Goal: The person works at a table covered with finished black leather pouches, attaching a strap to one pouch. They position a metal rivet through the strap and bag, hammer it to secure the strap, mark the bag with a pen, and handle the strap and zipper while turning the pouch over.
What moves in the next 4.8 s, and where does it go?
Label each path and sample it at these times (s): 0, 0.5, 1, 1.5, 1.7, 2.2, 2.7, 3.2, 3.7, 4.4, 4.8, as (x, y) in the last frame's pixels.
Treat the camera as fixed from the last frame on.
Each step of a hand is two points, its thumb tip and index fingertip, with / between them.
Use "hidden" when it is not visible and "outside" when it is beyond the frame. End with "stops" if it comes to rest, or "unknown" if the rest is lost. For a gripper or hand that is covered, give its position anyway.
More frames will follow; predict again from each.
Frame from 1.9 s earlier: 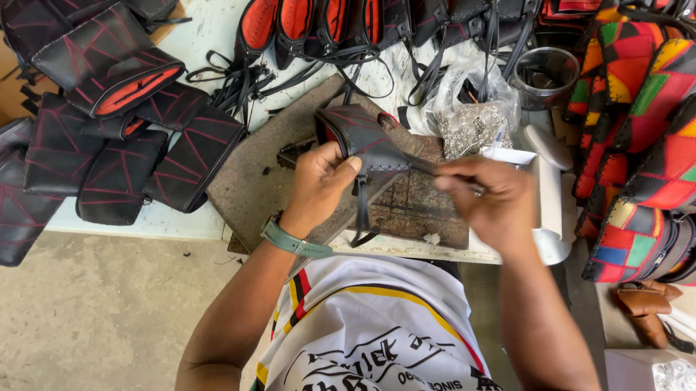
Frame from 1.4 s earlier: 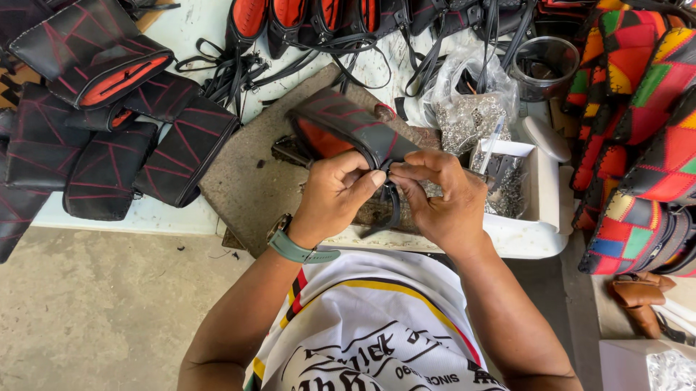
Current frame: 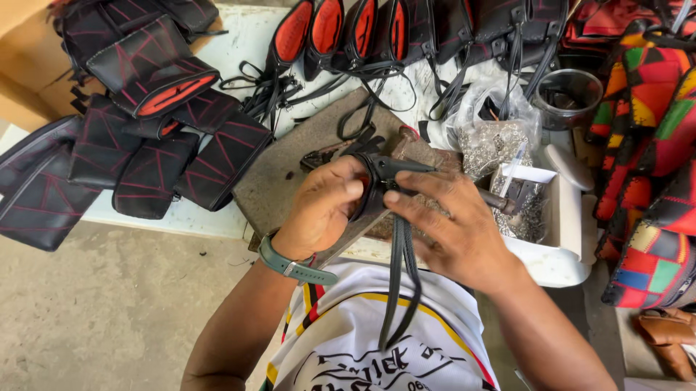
black leather pouch with red stitching and wrist strap: (381, 180) (391, 173) (371, 171) (366, 171) (371, 173) (365, 172) (370, 182) (375, 167) (370, 166) (381, 165) (377, 162)
left hand: (360, 182)/(370, 178) (376, 192)/(379, 189) (385, 199)/(380, 195) (382, 195)/(377, 195) (379, 190)/(378, 191) (371, 188)/(363, 196) (354, 179)/(353, 177) (355, 161)/(354, 171) (357, 151)/(344, 167) (363, 160)/(358, 171) (369, 157)/(362, 159)
right hand: (410, 230)/(399, 198) (415, 176)/(431, 148) (404, 208)/(390, 181) (391, 201)/(395, 185) (389, 204)/(395, 184) (385, 209)/(391, 188) (547, 203)/(538, 206) (522, 211)/(529, 212) (518, 215)/(529, 210) (516, 211)/(526, 210) (516, 214)/(524, 206)

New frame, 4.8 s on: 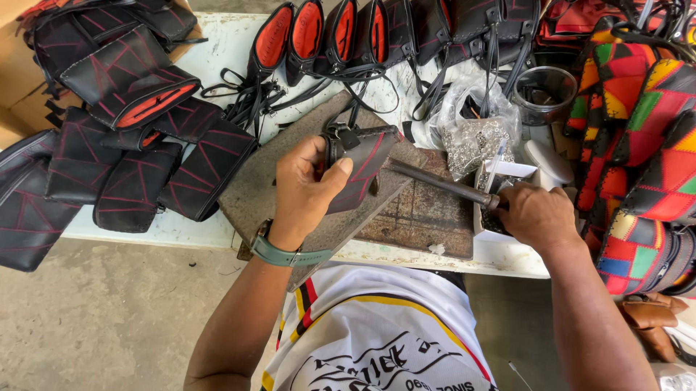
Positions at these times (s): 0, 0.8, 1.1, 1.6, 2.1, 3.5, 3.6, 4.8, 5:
black leather pouch with red stitching and wrist strap: (357, 165) (350, 175) (348, 175) (348, 175) (357, 172) (358, 177) (361, 176) (375, 186) (380, 191)
left hand: (348, 160)/(342, 162) (334, 174)/(337, 171) (331, 176)/(335, 171) (329, 178)/(330, 171) (340, 174)/(341, 170) (341, 174)/(334, 189) (348, 175)/(340, 188) (392, 215)/(390, 205) (400, 220)/(396, 213)
right hand: (497, 209)/(504, 201) (518, 212)/(508, 214) (517, 208)/(500, 206) (506, 220)/(505, 218) (430, 187)/(427, 183) (373, 206)/(373, 199) (367, 202)/(384, 189) (405, 205)/(432, 166) (411, 209)/(437, 170)

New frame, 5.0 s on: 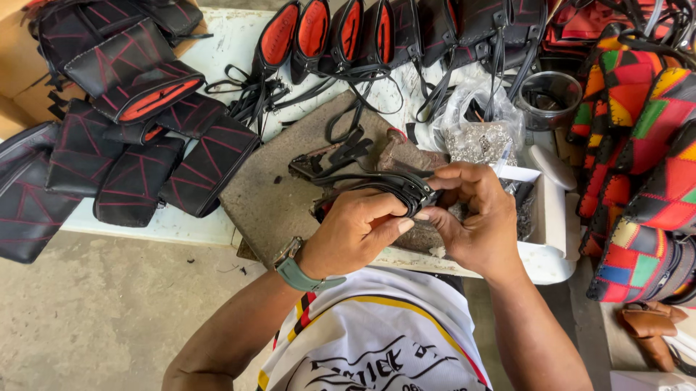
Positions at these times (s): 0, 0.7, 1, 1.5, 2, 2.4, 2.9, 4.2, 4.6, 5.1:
black leather pouch with red stitching and wrist strap: (386, 192) (378, 250) (372, 273) (345, 289) (301, 302) (291, 304) (297, 304) (285, 315) (285, 290) (287, 294)
metal rivet-setting punch: hidden (297, 172) (297, 172) (297, 172) (297, 172) (297, 172) (297, 172) (329, 155) (235, 227) (252, 263)
gray square slab: (311, 177) (311, 177) (311, 177) (325, 157) stops
left hand: (406, 222)/(402, 215) (402, 211)/(406, 214) (315, 259)/(303, 222) (302, 246)/(307, 220) (316, 151)/(323, 138) (320, 141)/(324, 135) (277, 244)/(230, 202) (327, 145)/(335, 139) (259, 229)/(253, 209) (275, 267)/(275, 258)
right hand: (417, 211)/(443, 174) (416, 289)/(425, 251) (414, 298)/(423, 268) (381, 318)/(392, 296) (331, 329)/(342, 309) (318, 333)/(325, 313) (322, 332)/(330, 313) (319, 337)/(318, 320) (317, 319)/(313, 313) (315, 313)/(314, 308)

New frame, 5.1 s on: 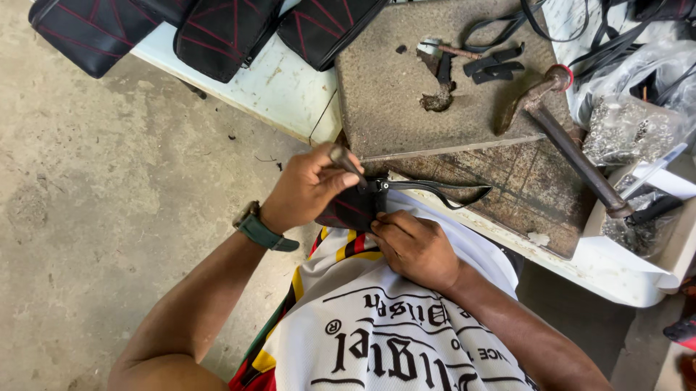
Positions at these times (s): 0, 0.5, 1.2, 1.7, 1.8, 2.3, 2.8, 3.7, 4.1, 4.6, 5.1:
black leather pouch with red stitching and wrist strap: (352, 209) (359, 212) (363, 209) (366, 204) (366, 208) (365, 204) (361, 208) (362, 206) (372, 207) (367, 205) (361, 203)
metal claw hammer: (563, 142) (563, 142) (563, 128) (564, 107) (429, 170) outside (568, 129) (578, 146) stops
metal rivet-setting punch: (348, 166) (355, 184) (357, 190) (365, 182) (366, 184) (367, 181) (359, 188) hidden hidden (381, 202) (359, 196)
left hand: (353, 178)/(354, 169) (359, 194)/(360, 182) (358, 195)/(360, 182) (363, 189)/(368, 173) (366, 189)/(374, 173) (365, 191)/(367, 174) (354, 192)/(356, 180) (357, 204)/(375, 193) (356, 201)/(372, 184) (359, 195)/(371, 178) (349, 187)/(352, 172)
right hand: (374, 237)/(375, 232) (368, 240)/(373, 235) (531, 155)/(559, 121) (526, 140)/(548, 129) (460, 181)/(443, 155) (538, 169)/(552, 152) (559, 148)/(570, 112) (325, 142)/(318, 135) (383, 246)/(391, 214) (361, 244)/(371, 217) (367, 235)/(365, 221)

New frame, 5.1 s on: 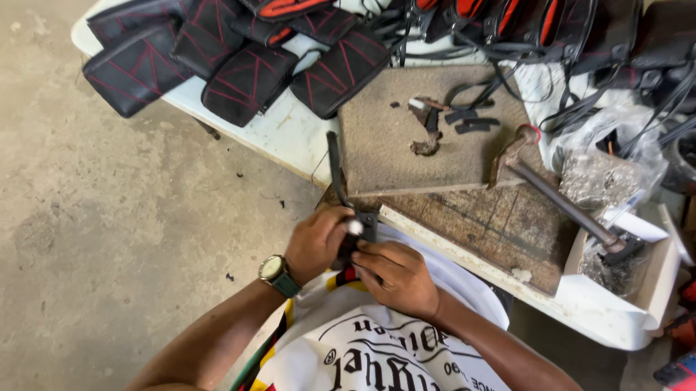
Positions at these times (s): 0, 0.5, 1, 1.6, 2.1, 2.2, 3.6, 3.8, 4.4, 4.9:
black leather pouch with red stitching and wrist strap: (355, 239) (357, 236) (359, 236) (354, 248) (358, 242) (357, 241) (344, 254) (351, 268) (497, 161) (511, 41)
metal claw hammer: (549, 192) (549, 192) (549, 192) (543, 191) outside outside (593, 231) stops
metal rivet-setting punch: (352, 232) (338, 212) (349, 215) (355, 226) (361, 220) (361, 219) (353, 215) (377, 169) (419, 137) (419, 137)
left hand: (344, 225)/(348, 211) (346, 222)/(343, 209) (356, 229)/(348, 214) (354, 237)/(356, 223) (359, 232)/(358, 217) (358, 230)/(358, 215) (355, 225)/(353, 219) (370, 185)/(360, 179) (467, 141)/(498, 66) (508, 57)/(510, 16)
right hand: (359, 270)/(357, 256) (354, 276)/(339, 261) (349, 276)/(338, 262) (528, 201)/(560, 182) (657, 178)/(665, 182) outside (359, 277)/(345, 267) (384, 280)/(379, 266) (528, 170)/(503, 163) (553, 173)/(533, 144)

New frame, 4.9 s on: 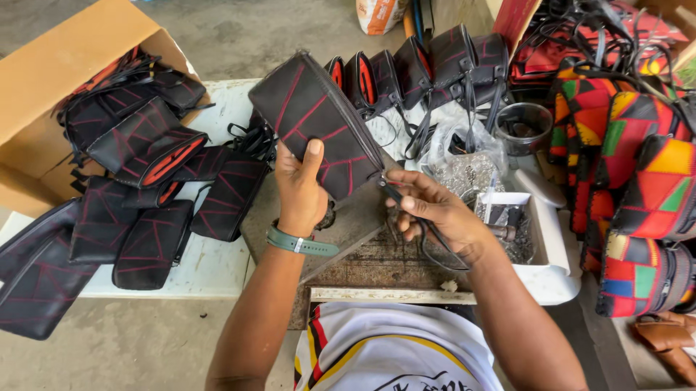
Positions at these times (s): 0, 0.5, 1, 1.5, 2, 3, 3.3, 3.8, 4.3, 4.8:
black leather pouch with red stitching and wrist strap: (318, 128) (338, 170) (357, 195) (362, 208) (368, 218) (375, 238) (385, 240) (342, 219) (403, 252) (308, 199)
left hand: (316, 142)/(306, 115) (369, 201)/(371, 173) (315, 180)/(354, 171) (332, 189)/(381, 184) (318, 218)/(374, 182) (355, 198)/(349, 182) (362, 198)/(359, 189) (282, 172)/(288, 173) (352, 199)/(356, 194) (240, 184)/(248, 185)
right hand: (404, 197)/(390, 178) (364, 193)/(369, 148) (438, 222)/(408, 178) (392, 241)/(388, 201) (403, 259)/(398, 223) (406, 194)/(407, 185) (412, 202)/(414, 197) (437, 271)/(420, 265) (397, 200)/(396, 183) (476, 216)/(471, 218)

